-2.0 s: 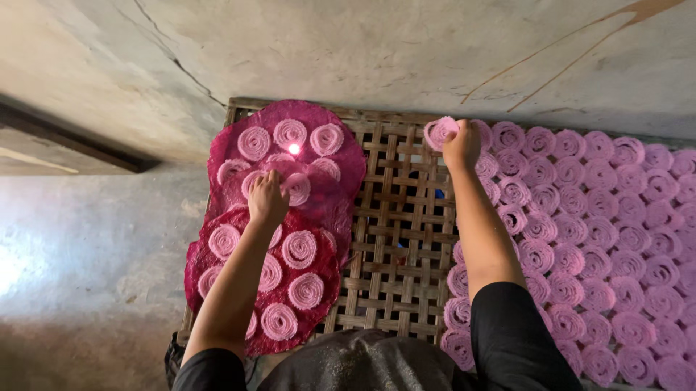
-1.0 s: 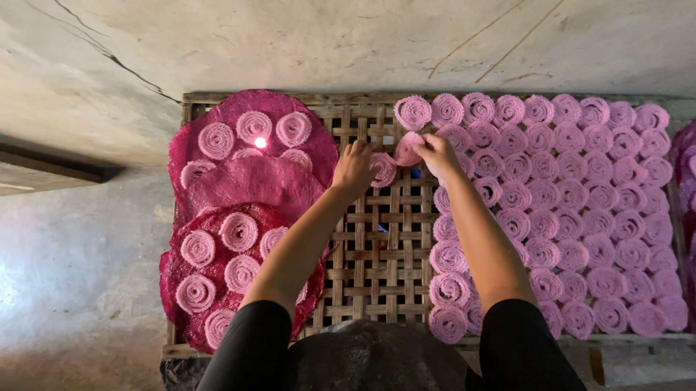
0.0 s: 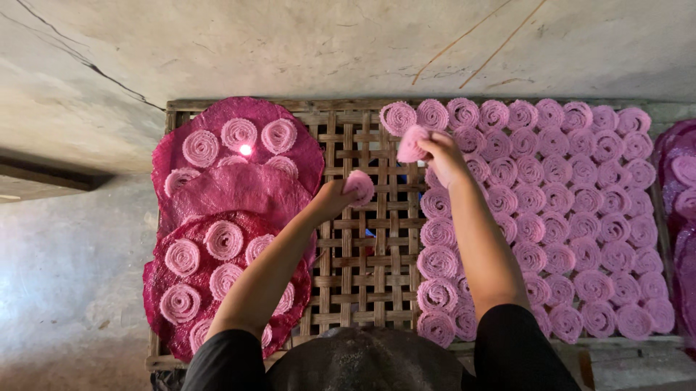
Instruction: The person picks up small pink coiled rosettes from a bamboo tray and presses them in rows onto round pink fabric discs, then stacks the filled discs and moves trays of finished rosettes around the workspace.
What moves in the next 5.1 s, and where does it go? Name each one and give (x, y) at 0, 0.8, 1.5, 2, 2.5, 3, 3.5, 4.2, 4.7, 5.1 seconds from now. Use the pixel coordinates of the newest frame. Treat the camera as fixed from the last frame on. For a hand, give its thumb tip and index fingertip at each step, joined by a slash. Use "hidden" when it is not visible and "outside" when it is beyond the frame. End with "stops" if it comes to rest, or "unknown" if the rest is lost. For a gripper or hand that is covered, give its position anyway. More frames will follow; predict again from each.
pink coiled rosette: (359, 188) (363, 187) (408, 167) stops
pink coiled rosette: (223, 239) (223, 239) (231, 228) (330, 227) (382, 197) (419, 195) (412, 199) stops
pink coiled rosette: (261, 251) (261, 251) (261, 251) (261, 251) (261, 251) (270, 247) (391, 238) (406, 225) stops
pink coiled rosette: (284, 298) (284, 298) (284, 298) (284, 298) (284, 298) (284, 298) (284, 298) (290, 282) (301, 286) (396, 251)
left hand: (360, 194)/(356, 192) (361, 209)/(338, 166) (223, 220)/(215, 222) (326, 244)/(324, 230) (271, 229)/(265, 216) (286, 221)/(280, 211) (306, 270)/(306, 242) (290, 273)/(286, 259) (312, 276)/(302, 257) (261, 252)/(235, 229)
right hand: (420, 140)/(415, 139) (382, 177)/(374, 179) (422, 161)/(430, 142) (340, 216)/(339, 221) (395, 185)/(407, 178) (426, 181)/(443, 171) (404, 218)/(404, 215) (432, 152)/(438, 146) (388, 189)/(388, 193) (395, 235)/(395, 222)

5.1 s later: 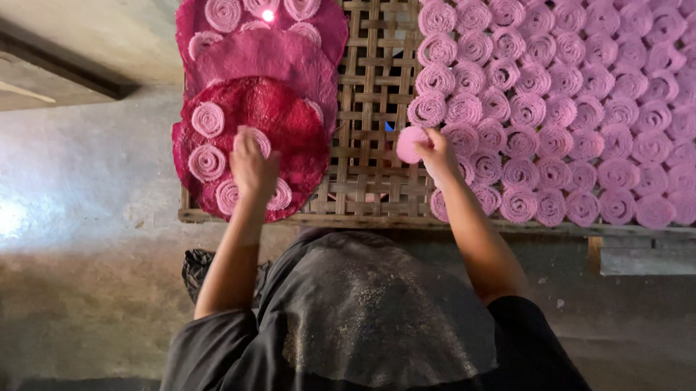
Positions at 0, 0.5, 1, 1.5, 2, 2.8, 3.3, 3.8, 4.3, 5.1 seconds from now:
pink coiled rosette: (253, 144) (254, 143) (401, 174) (420, 171) stops
pink coiled rosette: (276, 194) (276, 194) (276, 194) (281, 191) (407, 208) (399, 187) stops
pink coiled rosette: (208, 119) (208, 119) (208, 119) (208, 119) (208, 119) (217, 90) outside outside stops
pink coiled rosette: (207, 162) (207, 162) (207, 162) (207, 162) (207, 162) (207, 162) (217, 174) (232, 137) (391, 24) outside
pink coiled rosette: (229, 197) (229, 197) (229, 197) (229, 197) (229, 197) (229, 197) (229, 197) (229, 197) (229, 197) (285, 177)
left hand: (281, 151)/(256, 124) (259, 132)/(249, 131) (270, 194)/(253, 170) (280, 193)/(275, 188) (286, 202)/(280, 187) (255, 108)/(244, 105) (219, 188)/(207, 173) (243, 142)/(239, 140) (250, 188)/(235, 163) (299, 181)/(291, 174)
right hand: (412, 144)/(414, 132) (410, 142)/(416, 122) (410, 173)/(411, 159) (394, 188)/(393, 177) (413, 210)/(418, 198) (290, 124)/(285, 116) (406, 5)/outside (361, 33)/(360, 30) (404, 25)/(406, 24) (302, 178)/(298, 186)

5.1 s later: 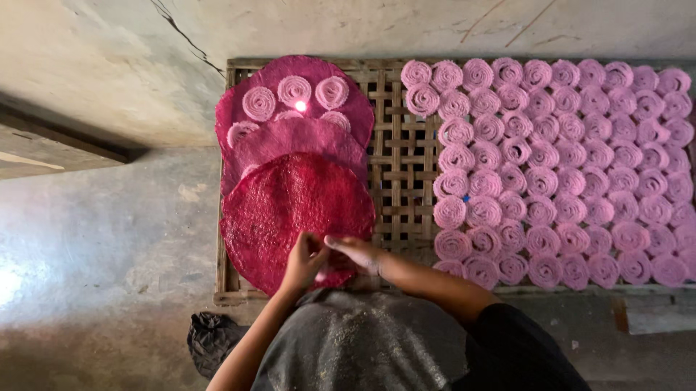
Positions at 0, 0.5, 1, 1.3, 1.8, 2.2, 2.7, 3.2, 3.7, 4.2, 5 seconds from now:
red mesh disc: (297, 220) (297, 220) (297, 220) (297, 220) (297, 220) (297, 220) (316, 210) (596, 170) (588, 177) stops
pink coiled rosette: (324, 254) (399, 150) (425, 124) (421, 124) (419, 126) (426, 121) stops
pink coiled rosette: hidden hidden hidden hidden hidden hidden hidden (305, 177) (371, 195) (424, 149) (425, 150)
pink coiled rosette: hidden hidden hidden hidden hidden hidden hidden (336, 188) (336, 188) (342, 192) (415, 182)
left hand: (325, 247)/(316, 241) (329, 234)/(328, 222) (308, 240)/(306, 230) (310, 239)/(307, 229) (300, 241)/(297, 230) (294, 233)/(291, 220) (261, 187)/(242, 171) (302, 163)/(296, 149) (358, 214)/(354, 193) (341, 200)/(332, 178) (326, 217)/(307, 189)
right hand: (328, 245)/(323, 251) (405, 146)/(401, 148) (434, 115)/(441, 105) (424, 106)/(429, 99) (421, 103)/(426, 98) (348, 173)/(354, 171) (382, 182)/(389, 182) (623, 208)/(647, 216) (375, 183)/(362, 182) (428, 143)/(430, 130) (415, 181)/(417, 171)

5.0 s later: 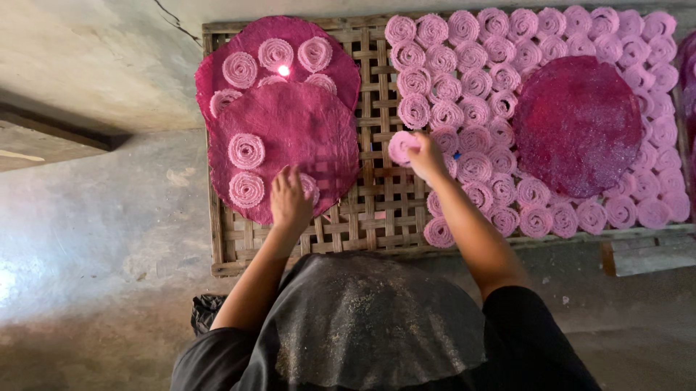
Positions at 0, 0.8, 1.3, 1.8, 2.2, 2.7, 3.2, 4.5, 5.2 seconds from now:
pink mesh disc: (283, 152) (283, 152) (283, 152) (283, 152) (283, 152) (283, 152) (283, 152) (280, 145) (549, 128)
pink coiled rosette: (306, 190) (336, 188) (409, 166) (411, 166) (404, 159) stops
pink coiled rosette: (246, 150) (246, 150) (250, 148) (257, 151) (383, 205) (410, 195) (407, 185) stops
pink coiled rosette: (246, 189) (246, 189) (246, 189) (246, 189) (246, 189) (249, 186) (345, 211) (407, 208) (407, 208)
left hand: (318, 189)/(296, 163) (340, 193)/(334, 189) (253, 147)/(235, 126) (259, 142)/(251, 137) (324, 200)/(322, 185) (239, 182)/(226, 170) (330, 224)/(331, 214) (319, 208)/(316, 195) (297, 170)/(290, 150)
right hand: (405, 149)/(406, 139) (368, 175)/(359, 180) (418, 166)/(420, 151) (416, 165)/(422, 148) (393, 196)/(386, 193) (407, 194)/(413, 177) (385, 212)/(370, 212) (331, 131)/(337, 128) (592, 157)/(617, 161)

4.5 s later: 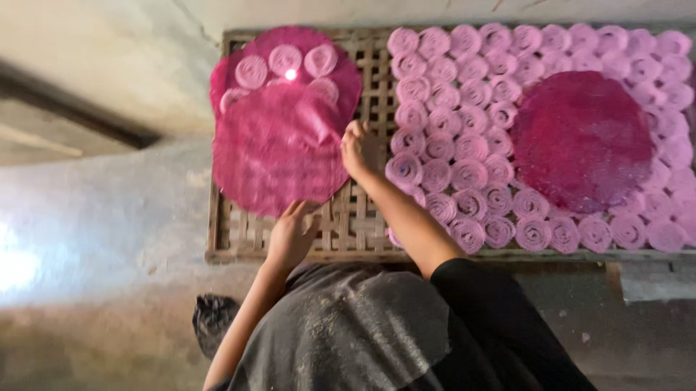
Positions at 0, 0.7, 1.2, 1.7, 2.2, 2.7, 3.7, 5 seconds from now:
pink mesh disc: (281, 150) (583, 150) (582, 160) stops
magenta mesh disc: (286, 76) (286, 76) (292, 98) (316, 144) (317, 162) (317, 162) (317, 162) (325, 163)
pink coiled rosette: (320, 61) (320, 61) (320, 61) (334, 93) (381, 54) (381, 54) (342, 37) (342, 37)
pink coiled rosette: (285, 60) (285, 60) (285, 60) (285, 60) (285, 60) (289, 97) (323, 43) (323, 43)
pink coiled rosette: (251, 72) (251, 72) (251, 72) (251, 72) (251, 72) (251, 72) (275, 139) (293, 37)
pink coiled rosette: (323, 90) (323, 90) (323, 90) (323, 90) (323, 90) (323, 90) (323, 90) (329, 138)
left hand: (319, 221)/(317, 206) (302, 180)/(297, 159) (306, 174)/(310, 164) (361, 217)/(364, 210) (313, 144)/(308, 131) (314, 133)/(309, 127) (285, 156)/(274, 151) (257, 180)/(250, 178)
right hand: (341, 142)/(347, 139) (635, 186)/(668, 192) (347, 115)/(348, 105) (349, 107)/(348, 106) (403, 53)/(406, 53) (394, 71)/(403, 61) (343, 104)/(342, 92) (350, 165)/(360, 152)

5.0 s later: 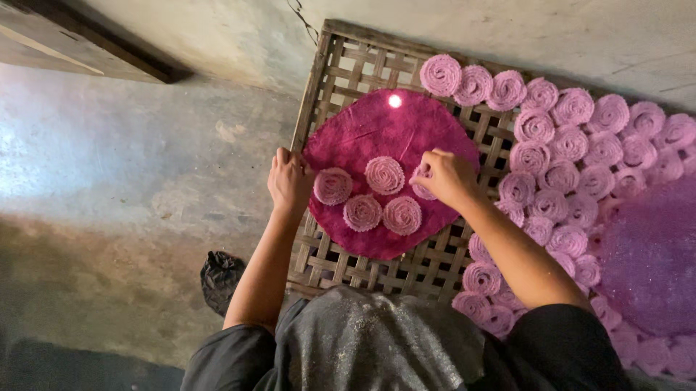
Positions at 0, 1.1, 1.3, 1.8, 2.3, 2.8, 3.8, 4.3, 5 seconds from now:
magenta mesh disc: (389, 174) (372, 169) (374, 170) (372, 170) (370, 171) (373, 162) (330, 160) (341, 145) (337, 144)
pink coiled rosette: (425, 181) (407, 58) (402, 56) (410, 52) stops
pink coiled rosette: (333, 186) (333, 186) (333, 186) (376, 124) (368, 43) (378, 38) stops
pink coiled rosette: (384, 175) (384, 175) (384, 175) (384, 175) (384, 175) (359, 171) (340, 32) (343, 27) (343, 27)
pink coiled rosette: (402, 215) (402, 215) (402, 215) (402, 215) (402, 215) (402, 215) (402, 215) (369, 175) (492, 106)
left hand: (308, 166)/(301, 162) (302, 188)/(289, 182) (306, 187)/(304, 186) (302, 193)/(304, 185) (323, 213)/(323, 207) (337, 194)/(353, 186) (302, 221)/(304, 212) (323, 198)/(329, 187) (284, 199)/(288, 191)
right hand: (412, 179)/(426, 168) (412, 50)/(423, 31) (399, 84)/(409, 71) (395, 121)/(391, 118) (384, 40)/(389, 16) (372, 174)/(373, 165) (357, 35)/(364, 13) (386, 162)/(382, 157) (503, 99)/(513, 82)

